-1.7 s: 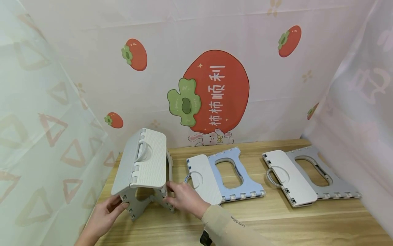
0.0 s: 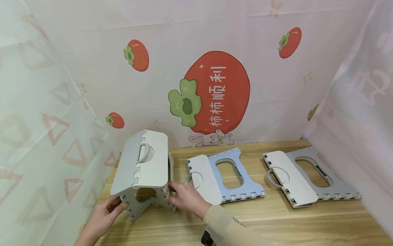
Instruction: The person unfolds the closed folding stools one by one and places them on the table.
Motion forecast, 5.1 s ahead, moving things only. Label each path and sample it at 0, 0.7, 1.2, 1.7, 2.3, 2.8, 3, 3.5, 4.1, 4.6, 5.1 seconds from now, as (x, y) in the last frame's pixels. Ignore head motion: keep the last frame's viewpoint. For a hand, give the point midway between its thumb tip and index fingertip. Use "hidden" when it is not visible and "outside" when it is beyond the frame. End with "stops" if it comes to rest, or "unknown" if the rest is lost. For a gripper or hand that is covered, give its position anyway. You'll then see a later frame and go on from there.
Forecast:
left hand: (123, 198) (123, 198) (122, 198) (122, 198) (117, 197) (100, 176) (104, 171) (119, 166) (128, 166) stops
right hand: (162, 196) (162, 195) (162, 195) (163, 195) (164, 189) (171, 166) (170, 160) (158, 158) (144, 162) (142, 165) (144, 166)

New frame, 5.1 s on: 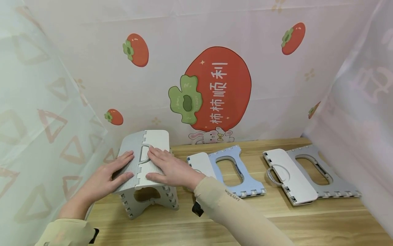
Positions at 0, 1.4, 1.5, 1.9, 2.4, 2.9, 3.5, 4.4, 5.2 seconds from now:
left hand: (129, 165) (130, 167) (130, 167) (131, 168) (137, 178) (138, 181) (139, 179) (134, 180) (126, 176)

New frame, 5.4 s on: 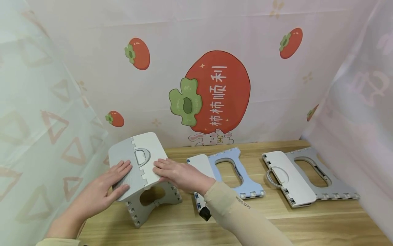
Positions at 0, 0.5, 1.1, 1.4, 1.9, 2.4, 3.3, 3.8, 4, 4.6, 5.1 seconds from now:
grey and white folding stool: (143, 174) (142, 174) (142, 173) (142, 173) (141, 171) (140, 169) (139, 166) (140, 164) (140, 163) (139, 158) (138, 155)
left hand: (127, 177) (125, 182) (125, 186) (126, 186) (129, 184) (133, 180) (134, 176) (135, 173) (137, 171) (140, 166) (139, 162)
right hand: (152, 176) (156, 172) (159, 169) (159, 167) (150, 177) (146, 183) (146, 178) (148, 174) (148, 173) (151, 166) (152, 162)

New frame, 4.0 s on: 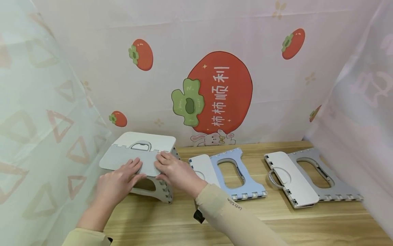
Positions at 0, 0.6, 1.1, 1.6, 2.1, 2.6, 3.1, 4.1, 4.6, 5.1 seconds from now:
grey and white folding stool: (142, 162) (142, 158) (141, 155) (140, 152) stops
left hand: (140, 170) (142, 165) (142, 161) (141, 157) (142, 155) (142, 154) (143, 155) (170, 171) (182, 178) (183, 180)
right hand: (151, 172) (154, 166) (154, 161) (155, 162) (156, 164) (157, 163) (162, 165) (199, 166) (213, 174) (223, 181)

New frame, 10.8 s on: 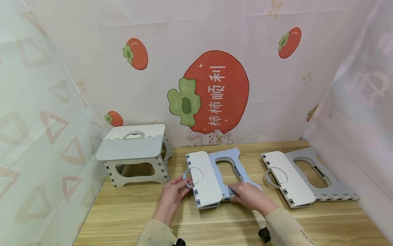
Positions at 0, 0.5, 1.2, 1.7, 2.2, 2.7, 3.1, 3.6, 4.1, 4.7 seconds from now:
left hand: (183, 179) (183, 177) (182, 175) (182, 173) (181, 170) (181, 167) (180, 165) (180, 164) stops

